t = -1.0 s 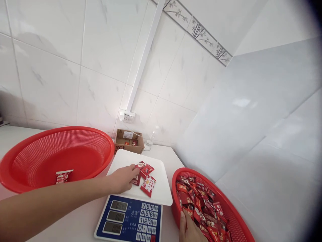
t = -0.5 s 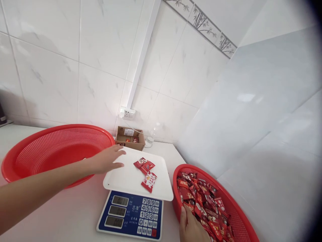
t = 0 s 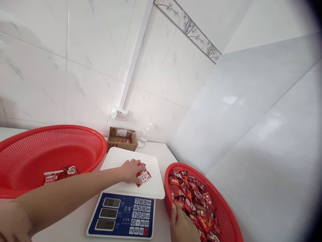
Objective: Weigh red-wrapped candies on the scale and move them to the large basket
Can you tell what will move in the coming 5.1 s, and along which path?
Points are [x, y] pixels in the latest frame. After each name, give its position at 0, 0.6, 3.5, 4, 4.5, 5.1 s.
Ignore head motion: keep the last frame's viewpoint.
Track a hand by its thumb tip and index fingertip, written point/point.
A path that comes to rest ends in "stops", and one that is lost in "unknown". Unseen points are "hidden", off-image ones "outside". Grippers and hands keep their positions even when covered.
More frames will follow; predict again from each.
left hand: [142, 185]/[145, 169] [139, 176]/[140, 169] unknown
right hand: [175, 207]/[174, 203] [176, 207]/[175, 204] [194, 191]/[195, 185] [178, 197]/[178, 183] [168, 172]/[168, 170] [137, 167]/[135, 165]

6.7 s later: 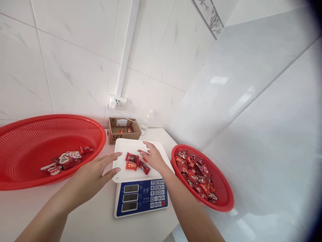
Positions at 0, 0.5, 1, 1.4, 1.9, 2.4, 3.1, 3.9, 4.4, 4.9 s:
dark red candy with white lettering: hidden hidden hidden hidden hidden hidden [208, 174] [138, 160] stops
right hand: [143, 152]/[142, 142] [138, 169]/[138, 158] [143, 168]/[141, 157] [194, 174]/[193, 169] [191, 179]/[193, 178] [191, 180]/[192, 180] [206, 169]/[202, 167] [146, 165]/[142, 159] [185, 176]/[185, 175] [187, 179]/[186, 185]

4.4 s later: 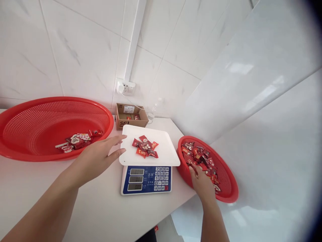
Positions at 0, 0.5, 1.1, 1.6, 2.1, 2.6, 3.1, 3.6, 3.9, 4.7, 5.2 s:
small orange-red candy: hidden hidden hidden hidden [211, 164] [158, 151] stops
left hand: [124, 148]/[125, 136] [128, 152]/[128, 140] [130, 158]/[131, 145] [130, 157]/[132, 144] unknown
right hand: [190, 165]/[190, 164] [192, 169]/[190, 174] [193, 168]/[189, 172] [198, 166]/[194, 162] [208, 164]/[205, 164] [166, 148]/[164, 145] [188, 167]/[189, 165] [189, 167]/[189, 165] [188, 167]/[189, 165] stops

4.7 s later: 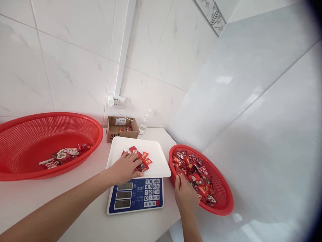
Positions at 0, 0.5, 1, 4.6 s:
left hand: [144, 173]/[143, 164] [146, 170]/[148, 155] [76, 168]/[76, 168] [80, 144]/[82, 135]

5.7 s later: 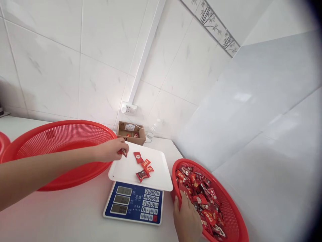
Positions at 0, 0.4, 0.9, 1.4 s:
dark maroon candy: [143, 175] [143, 175] [149, 174] hidden
left hand: [119, 155]/[125, 157] [108, 158]/[115, 144] [149, 188]/[156, 167] [148, 169]/[149, 163]

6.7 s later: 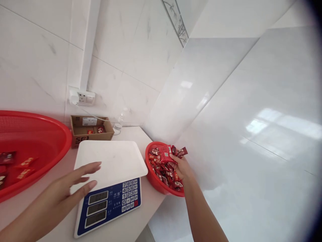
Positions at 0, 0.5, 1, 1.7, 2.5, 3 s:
large red packet with QR code: [165, 154] [86, 178] [67, 168] [59, 165] [42, 160] [97, 197]
long dark red candy packet: [180, 152] [115, 157] [122, 154] [131, 162] [142, 172] [120, 205]
left hand: [94, 183]/[94, 164] [92, 167]/[98, 161] [70, 160]/[74, 152] [62, 158]/[66, 146] [45, 154]/[48, 137] [101, 193]/[111, 180]
right hand: [169, 154]/[170, 150] [97, 167]/[97, 157] [113, 157]/[115, 153] [116, 169]/[114, 166] [139, 167]/[144, 160] [108, 211]/[102, 201]

